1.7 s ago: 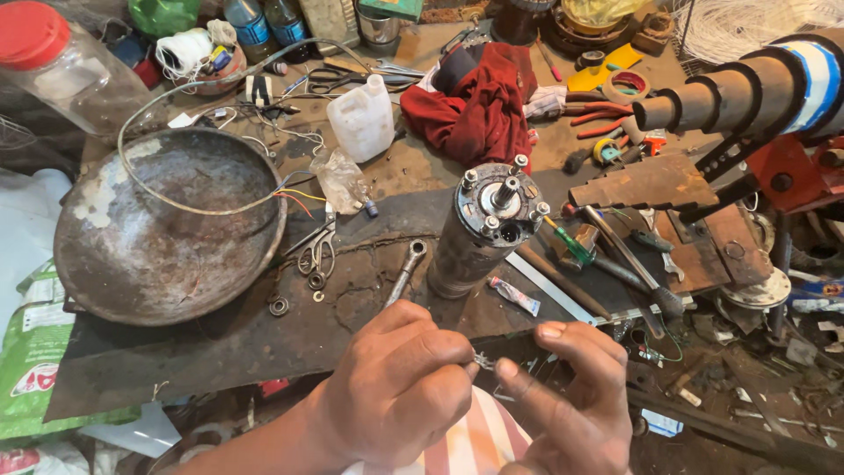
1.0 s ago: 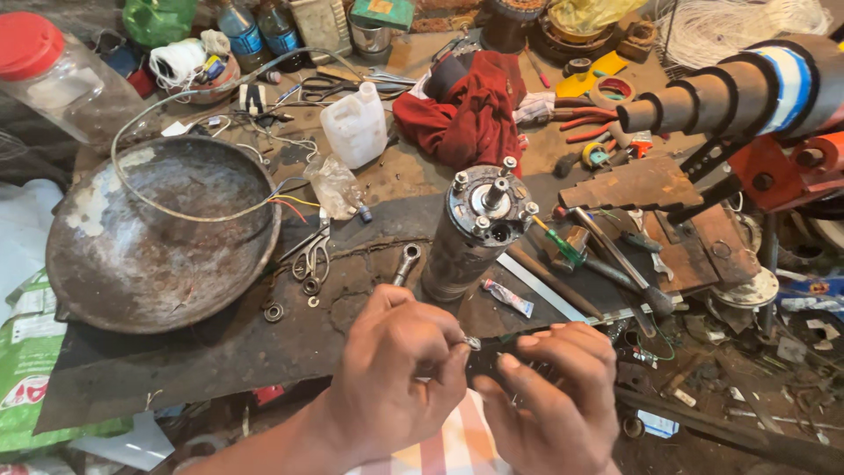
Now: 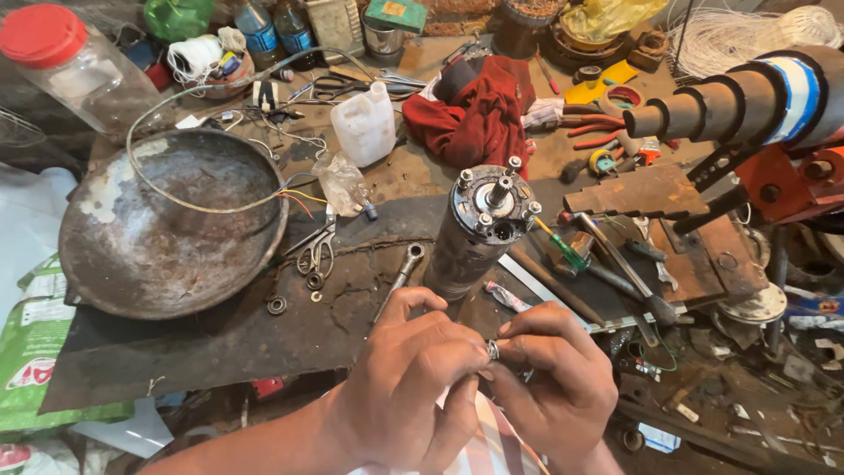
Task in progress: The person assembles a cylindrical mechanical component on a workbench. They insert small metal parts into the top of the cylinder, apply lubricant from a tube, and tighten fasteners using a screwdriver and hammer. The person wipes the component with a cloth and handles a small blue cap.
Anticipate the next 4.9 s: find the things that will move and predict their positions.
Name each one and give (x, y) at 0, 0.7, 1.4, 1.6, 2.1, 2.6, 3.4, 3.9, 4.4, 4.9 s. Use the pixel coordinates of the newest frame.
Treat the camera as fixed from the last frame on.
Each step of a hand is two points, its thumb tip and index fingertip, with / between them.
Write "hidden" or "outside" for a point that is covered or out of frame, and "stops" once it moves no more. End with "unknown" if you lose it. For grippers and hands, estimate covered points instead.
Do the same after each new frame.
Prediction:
small metal screw with washer: (492, 350) (484, 327) (480, 333) (474, 334) (467, 335) (495, 336) (531, 337) (534, 317) (493, 253) (484, 249)
left hand: (465, 381)/(470, 355) (453, 360)/(456, 321) (448, 358)/(459, 320) (442, 360)/(462, 315) (442, 361)/(461, 314) (448, 367)/(471, 310) (522, 216)/(540, 196) (508, 174)/(505, 161) (505, 168)/(488, 151) (512, 172)/(493, 149)
right hand: (483, 364)/(504, 344) (479, 348)/(490, 334) (481, 348)/(489, 338) (479, 350)/(485, 340) (467, 351)/(477, 339) (464, 352)/(472, 332) (531, 351)/(537, 346) (534, 330)/(539, 327) (489, 265)/(503, 252) (481, 254)/(498, 242)

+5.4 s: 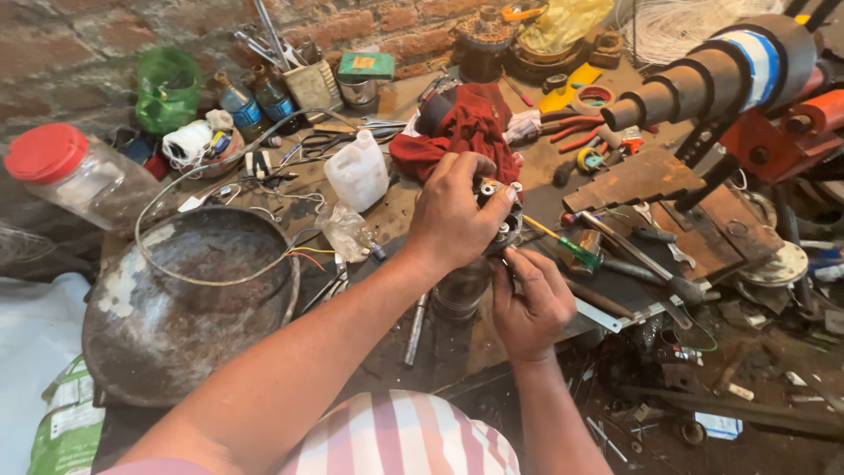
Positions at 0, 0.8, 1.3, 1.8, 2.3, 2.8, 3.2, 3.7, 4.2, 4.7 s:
red-tipped mallet with steel handle: (628, 247) (628, 247) (628, 247) (628, 247) (628, 247) (628, 247) (628, 247) (628, 247) (593, 222) (579, 288)
cylindrical metal motor: (471, 264) (472, 261) (472, 251) (476, 252) (480, 250) (474, 249) (475, 249) (477, 250) (467, 244) (469, 249)
left hand: (510, 187)/(489, 169) (507, 192)/(489, 172) (484, 269)/(490, 163) (489, 266)/(482, 174) (492, 265)/(483, 182) (479, 276)/(469, 187) (482, 263)/(468, 185) (483, 266)/(465, 189) (476, 259)/(455, 187) (471, 259)/(453, 185)
right hand: (497, 260)/(509, 249) (501, 261)/(510, 250) (504, 260)/(511, 253) (509, 261)/(520, 237) (506, 267)/(512, 239) (487, 275)/(507, 240) (493, 267)/(510, 240) (537, 269)/(554, 244) (588, 237)/(596, 223) (588, 297)/(589, 282)

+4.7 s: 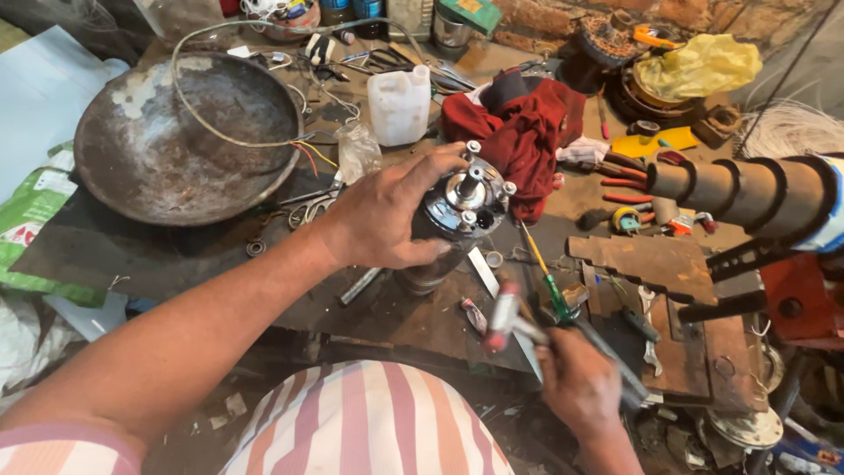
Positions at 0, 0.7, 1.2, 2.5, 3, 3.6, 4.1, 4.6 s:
red-tipped mallet with steel handle: (534, 334) (513, 311) (488, 287) (595, 323) (613, 331) (615, 348) stops
left hand: (441, 245)/(461, 163) (441, 246)/(458, 158) (416, 215)/(454, 162) (368, 197)/(362, 189) (430, 168)/(433, 168) (433, 178)/(428, 178) (391, 314)/(399, 310) (423, 266)/(420, 217)
right hand: (540, 347)/(549, 334) (518, 315)/(527, 294) (502, 297)/(509, 271) (597, 322)/(612, 320) (615, 357)/(654, 338) (561, 392)/(582, 375) (387, 317)/(391, 301) (440, 334)/(449, 325)

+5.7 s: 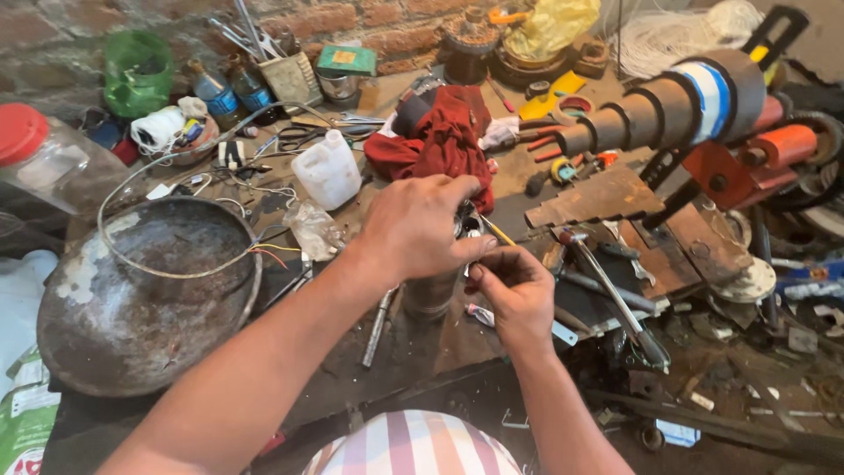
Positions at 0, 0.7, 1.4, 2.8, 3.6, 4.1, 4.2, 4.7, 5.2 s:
green and yellow screwdriver: (505, 239) (505, 239) (505, 239) (521, 251) (562, 340) (554, 328) (551, 328) (547, 334) (560, 323)
left hand: (488, 243)/(468, 185) (480, 238)/(458, 177) (484, 238)/(458, 180) (475, 234)/(443, 161) (508, 292)/(524, 303) (488, 282)/(509, 293) (485, 283)/(506, 295) (462, 251)/(451, 252) (497, 186)/(482, 176)
right hand: (476, 269)/(481, 263) (465, 259)/(467, 253) (469, 259)/(470, 254) (507, 273)/(523, 254) (584, 366)/(588, 337) (574, 357)/(577, 324) (572, 355)/(577, 323) (583, 359)/(587, 340) (608, 354)/(611, 343)

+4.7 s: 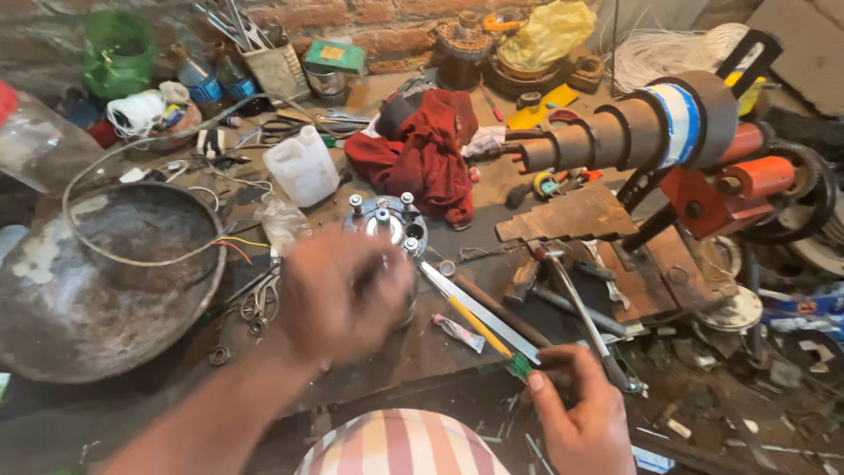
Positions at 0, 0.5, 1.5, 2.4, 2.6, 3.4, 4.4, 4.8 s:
green and yellow screwdriver: (509, 354) (523, 344) (541, 341) (526, 344) (527, 340) (530, 331) (533, 332) (524, 338)
left hand: (404, 266)/(395, 266) (457, 199)/(445, 187) (465, 209)/(450, 189) (446, 184)/(430, 177) stops
right hand: (541, 384)/(548, 363) (566, 380)/(570, 369) (589, 357)/(581, 361) (548, 370)/(569, 359) (543, 366)/(553, 358) (542, 358)/(562, 339) (526, 362)/(559, 338) (531, 332)/(527, 349)

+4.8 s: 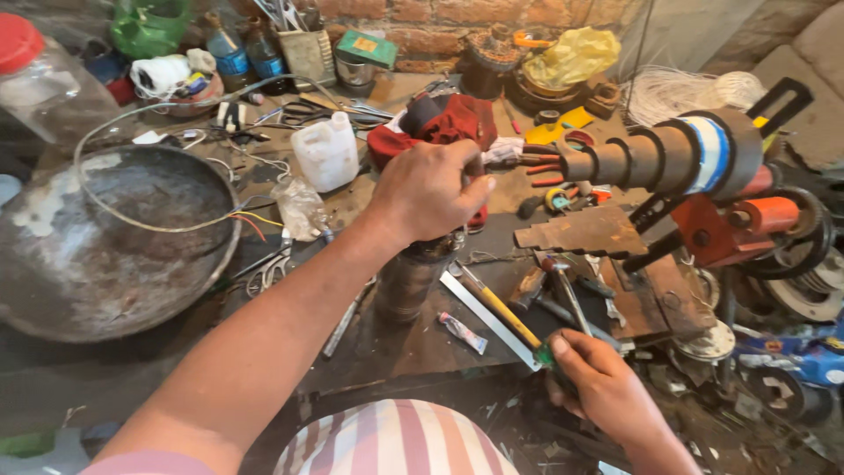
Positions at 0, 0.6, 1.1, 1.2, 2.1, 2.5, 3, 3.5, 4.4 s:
green and yellow screwdriver: (534, 343) (536, 344) (545, 341) (547, 340) (570, 338) (558, 347) (537, 365) (533, 352) (524, 277)
left hand: (489, 181)/(473, 173) (491, 179)/(474, 173) (454, 208)/(463, 195) (449, 210)/(460, 197) (466, 215)/(476, 204) (461, 216)/(476, 207) (431, 221)/(451, 214) (429, 213)/(450, 208) (423, 216)/(445, 203)
right hand: (545, 338)/(538, 354) (546, 356)/(542, 355) (554, 350)/(562, 352) (555, 343)/(567, 365) (563, 360)/(598, 337) (622, 352)/(632, 347) (686, 405)/(657, 388) (657, 422)/(611, 398) (558, 291)/(585, 285)

